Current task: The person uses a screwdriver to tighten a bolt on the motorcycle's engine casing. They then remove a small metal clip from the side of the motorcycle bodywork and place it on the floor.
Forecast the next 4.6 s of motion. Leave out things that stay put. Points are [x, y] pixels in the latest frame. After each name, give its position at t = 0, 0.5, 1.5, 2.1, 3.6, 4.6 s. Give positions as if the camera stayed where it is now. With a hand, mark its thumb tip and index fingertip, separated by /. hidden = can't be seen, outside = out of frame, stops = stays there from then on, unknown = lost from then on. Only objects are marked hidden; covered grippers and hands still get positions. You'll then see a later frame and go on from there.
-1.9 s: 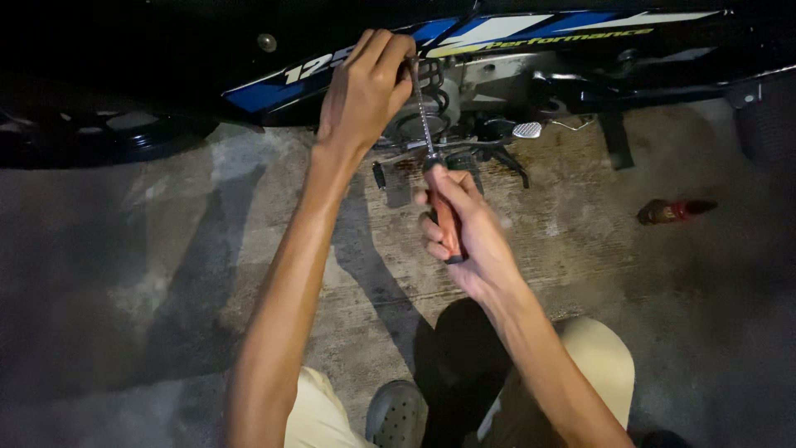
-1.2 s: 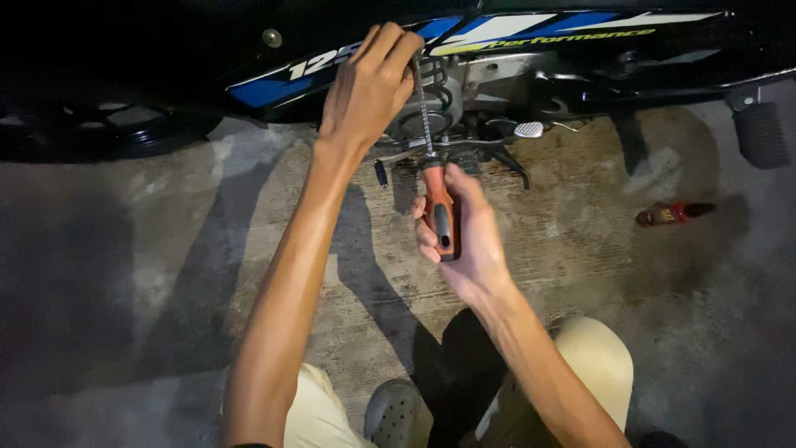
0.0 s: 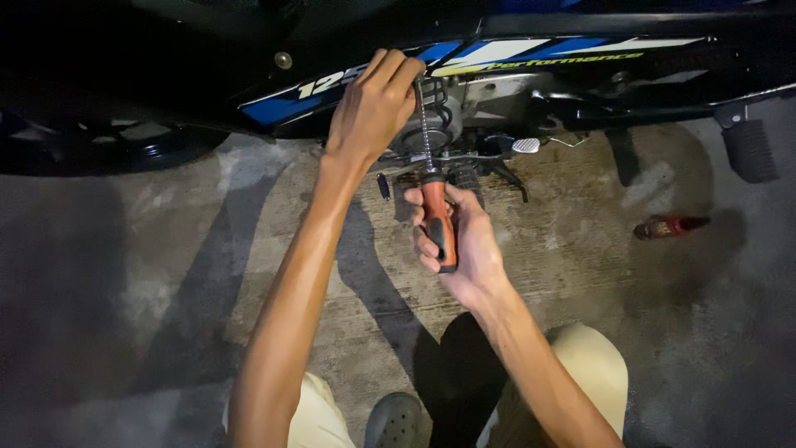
orange-handled screwdriver: [432, 180] [433, 180] [432, 177] [433, 178] [429, 184] [436, 295]
small silver bolt: hidden hidden hidden hidden [413, 83] [376, 268]
left hand: [408, 91]/[416, 68] [411, 91]/[414, 71] [422, 88]/[408, 73] [418, 91]/[406, 73] [410, 96]/[404, 76] [379, 264]/[373, 259]
right hand: [451, 185]/[414, 196] [455, 182]/[416, 196] [453, 182]/[419, 200] [458, 183]/[416, 198] [423, 186]/[426, 201] [435, 296]/[451, 306]

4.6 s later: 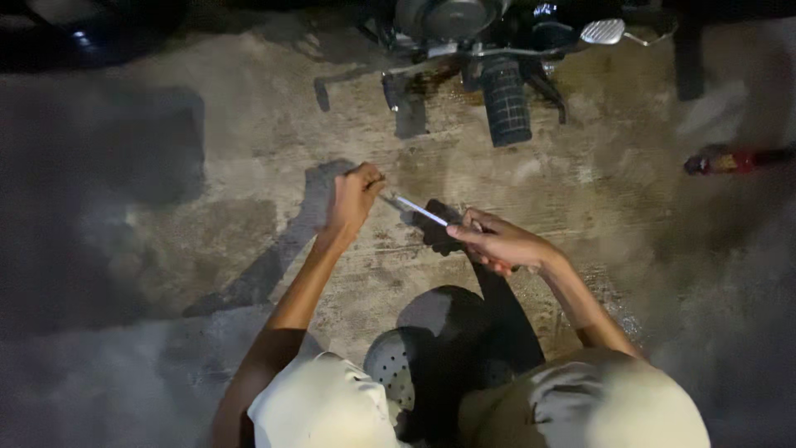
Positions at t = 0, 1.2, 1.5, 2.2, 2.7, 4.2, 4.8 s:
orange-handled screwdriver: [453, 228] [587, 165] [682, 95] [638, 100] [625, 100] [644, 4] outside
small silver bolt: [381, 189] [425, 87] outside outside outside outside outside
left hand: [384, 184]/[377, 178] [411, 104]/[407, 85] outside outside outside outside outside
right hand: [453, 229]/[470, 241] [578, 212]/[574, 213] [614, 144]/[609, 145] [584, 154]/[580, 149] [572, 156]/[568, 150] [539, 32]/[558, 51] outside/[500, 16]

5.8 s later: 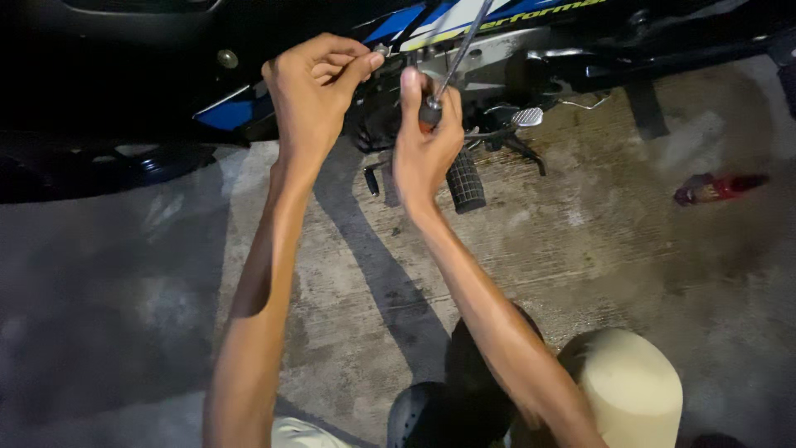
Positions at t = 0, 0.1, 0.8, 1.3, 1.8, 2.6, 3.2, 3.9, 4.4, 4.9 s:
orange-handled screwdriver: [437, 100] [440, 126] [435, 263] [428, 276] stops
left hand: [374, 55]/[368, 51] [373, 56]/[367, 52] [379, 53]/[370, 49] [378, 71]/[372, 49] [388, 65]/[369, 62] [299, 97]/[281, 93] [331, 101]/[340, 107] [332, 104]/[334, 106] [330, 102]/[313, 115] [355, 69]/[351, 71]
right hand: [413, 79]/[410, 85] [409, 113]/[415, 106] [397, 254]/[399, 245] [395, 78]/[415, 97] [406, 72]/[408, 103] [421, 87]/[411, 102] [422, 90]/[409, 99] [423, 94]/[419, 111] [432, 87]/[427, 105] [432, 76]/[416, 93]

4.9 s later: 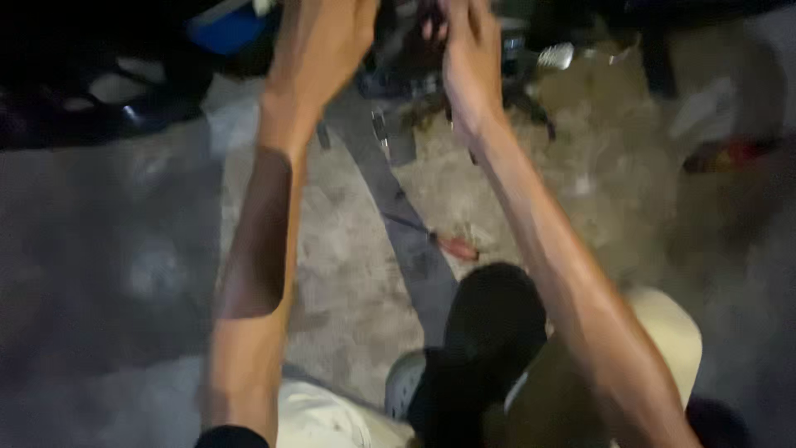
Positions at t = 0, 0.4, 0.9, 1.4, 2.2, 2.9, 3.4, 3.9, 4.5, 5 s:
left hand: outside outside outside outside outside outside [313, 257]/[308, 265] [311, 286]/[311, 284] outside outside
right hand: [453, 6]/[433, 28] [452, 7]/[436, 45] [451, 3]/[441, 39] [448, 6]/[442, 41] [445, 1]/[443, 38] [446, 1]/[431, 21] [431, 64]/[419, 78] [433, 36]/[417, 47] outside/[428, 13] outside/[425, 22]

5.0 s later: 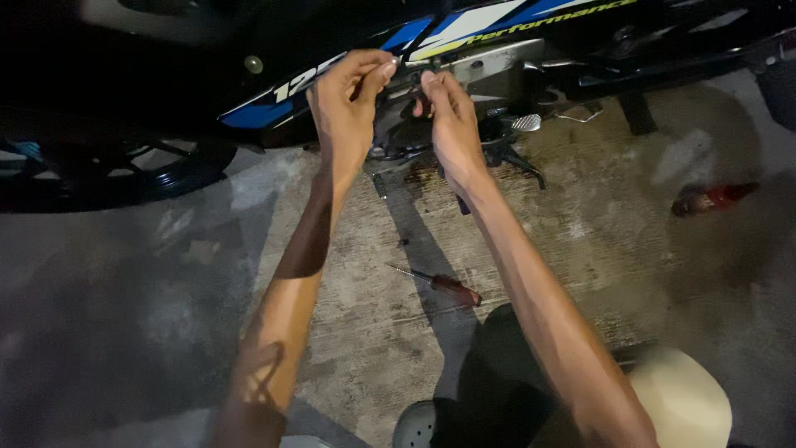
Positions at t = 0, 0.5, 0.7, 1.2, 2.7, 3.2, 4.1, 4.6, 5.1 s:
left hand: [386, 65]/[387, 57] [387, 63]/[387, 56] [387, 61]/[384, 54] [391, 62]/[387, 56] [389, 79]/[389, 63] [386, 83]/[382, 65] [384, 72]/[376, 70] [385, 84]/[382, 62] [382, 90]/[385, 58]

